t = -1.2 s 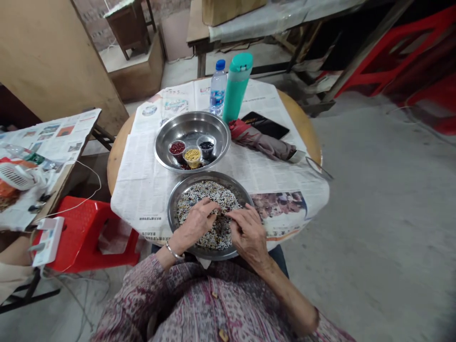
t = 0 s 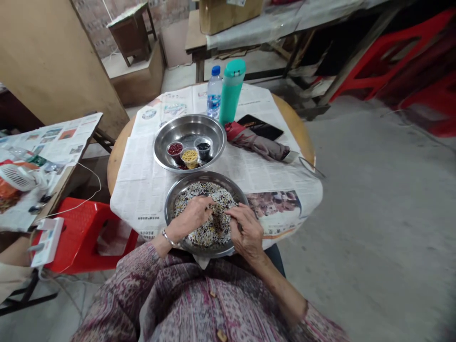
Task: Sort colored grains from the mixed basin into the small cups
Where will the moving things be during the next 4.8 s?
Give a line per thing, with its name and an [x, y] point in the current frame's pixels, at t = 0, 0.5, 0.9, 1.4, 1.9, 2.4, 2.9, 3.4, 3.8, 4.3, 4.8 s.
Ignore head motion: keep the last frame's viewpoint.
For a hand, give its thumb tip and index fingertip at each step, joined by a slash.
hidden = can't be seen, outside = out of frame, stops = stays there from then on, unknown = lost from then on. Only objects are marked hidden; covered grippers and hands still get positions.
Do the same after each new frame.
left hand: [211, 210]/[216, 207] [218, 238]/[230, 239] [197, 200]/[205, 200] [210, 226]/[219, 224] [221, 233]/[225, 211] [198, 209]/[198, 207] [215, 217]/[216, 206] [208, 220]/[216, 220] [224, 228]/[230, 227] [194, 205]/[200, 202] [203, 212]/[207, 214]
right hand: [234, 218]/[223, 214] [234, 219]/[224, 214] [235, 218]/[226, 216] [233, 219]/[226, 219] stops

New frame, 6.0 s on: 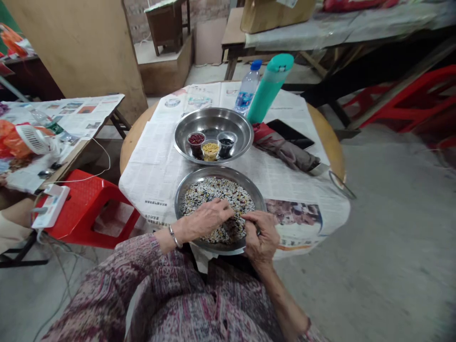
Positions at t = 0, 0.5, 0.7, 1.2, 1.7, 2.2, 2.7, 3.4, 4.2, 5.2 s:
left hand: [221, 215]/[228, 218] [219, 201]/[223, 201] [229, 223]/[232, 222] [235, 202]/[242, 199] [208, 227]/[210, 202] [239, 211]/[244, 196] [218, 213]/[223, 215] [196, 196]/[206, 186] [193, 198]/[205, 183] [192, 195]/[203, 190]
right hand: [249, 219]/[242, 219] [249, 219]/[242, 218] [251, 218]/[245, 214] [256, 218]/[253, 208] [255, 219]/[251, 210] [255, 218]/[251, 210] [255, 219]/[251, 211] [222, 229]/[221, 226] [210, 205]/[202, 203] [218, 200]/[213, 199]

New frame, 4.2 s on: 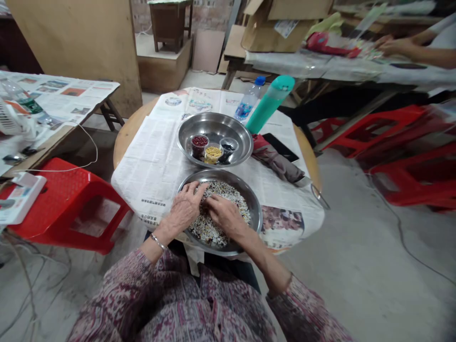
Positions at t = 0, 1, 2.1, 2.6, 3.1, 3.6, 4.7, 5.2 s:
left hand: [193, 200]/[207, 185] [193, 196]/[204, 192] [192, 188]/[205, 185] [190, 181]/[197, 172] stops
right hand: [209, 207]/[201, 205] [217, 202]/[211, 202] [209, 206]/[201, 204] [204, 232]/[199, 229] [212, 217]/[210, 209] [191, 216]/[187, 212] [221, 207]/[210, 203] [193, 215]/[193, 208]

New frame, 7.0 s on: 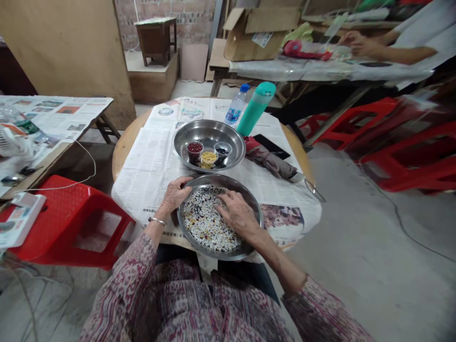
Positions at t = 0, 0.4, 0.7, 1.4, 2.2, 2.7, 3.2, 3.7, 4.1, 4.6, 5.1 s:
right hand: [218, 204]/[216, 200] [210, 235]/[201, 232] [216, 203]/[204, 203] [226, 211]/[224, 202] [233, 243]/[221, 250] [206, 211]/[202, 197] [221, 202]/[208, 200] [200, 218]/[193, 219] [218, 218]/[212, 219] [220, 224]/[213, 223] [212, 213]/[202, 211]

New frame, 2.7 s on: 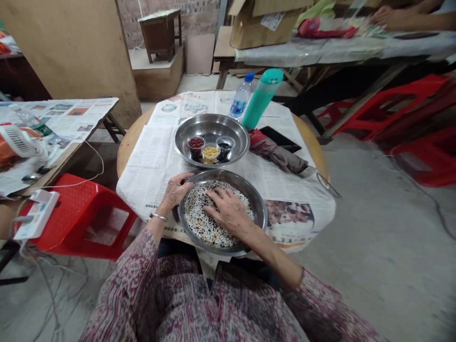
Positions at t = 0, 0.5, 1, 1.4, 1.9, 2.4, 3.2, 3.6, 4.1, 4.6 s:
right hand: [206, 207]/[202, 193] [222, 198]/[209, 196] [201, 214]/[194, 215] [218, 215]/[213, 215] [221, 220]/[213, 219] [212, 209]/[203, 207] [229, 201]/[222, 199] [188, 202]/[190, 196] [221, 224]/[217, 226] [222, 202]/[219, 195]

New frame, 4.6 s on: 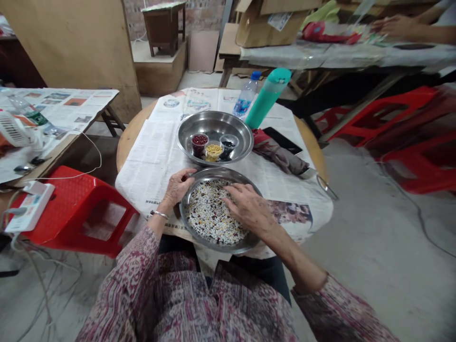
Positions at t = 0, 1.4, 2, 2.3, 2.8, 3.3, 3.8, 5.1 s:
left hand: [193, 179]/[198, 172] [193, 179]/[197, 172] [192, 178]/[194, 171] [191, 178]/[194, 172] [208, 225]/[213, 200] [213, 193]/[218, 185] [230, 216]/[231, 214] [219, 198]/[220, 186]
right hand: [224, 199]/[221, 192] [220, 199]/[219, 189] [198, 200]/[192, 201] [223, 203]/[218, 197] [223, 219]/[221, 203] [233, 215]/[226, 200] [245, 213]/[241, 195] [243, 213]/[242, 196]

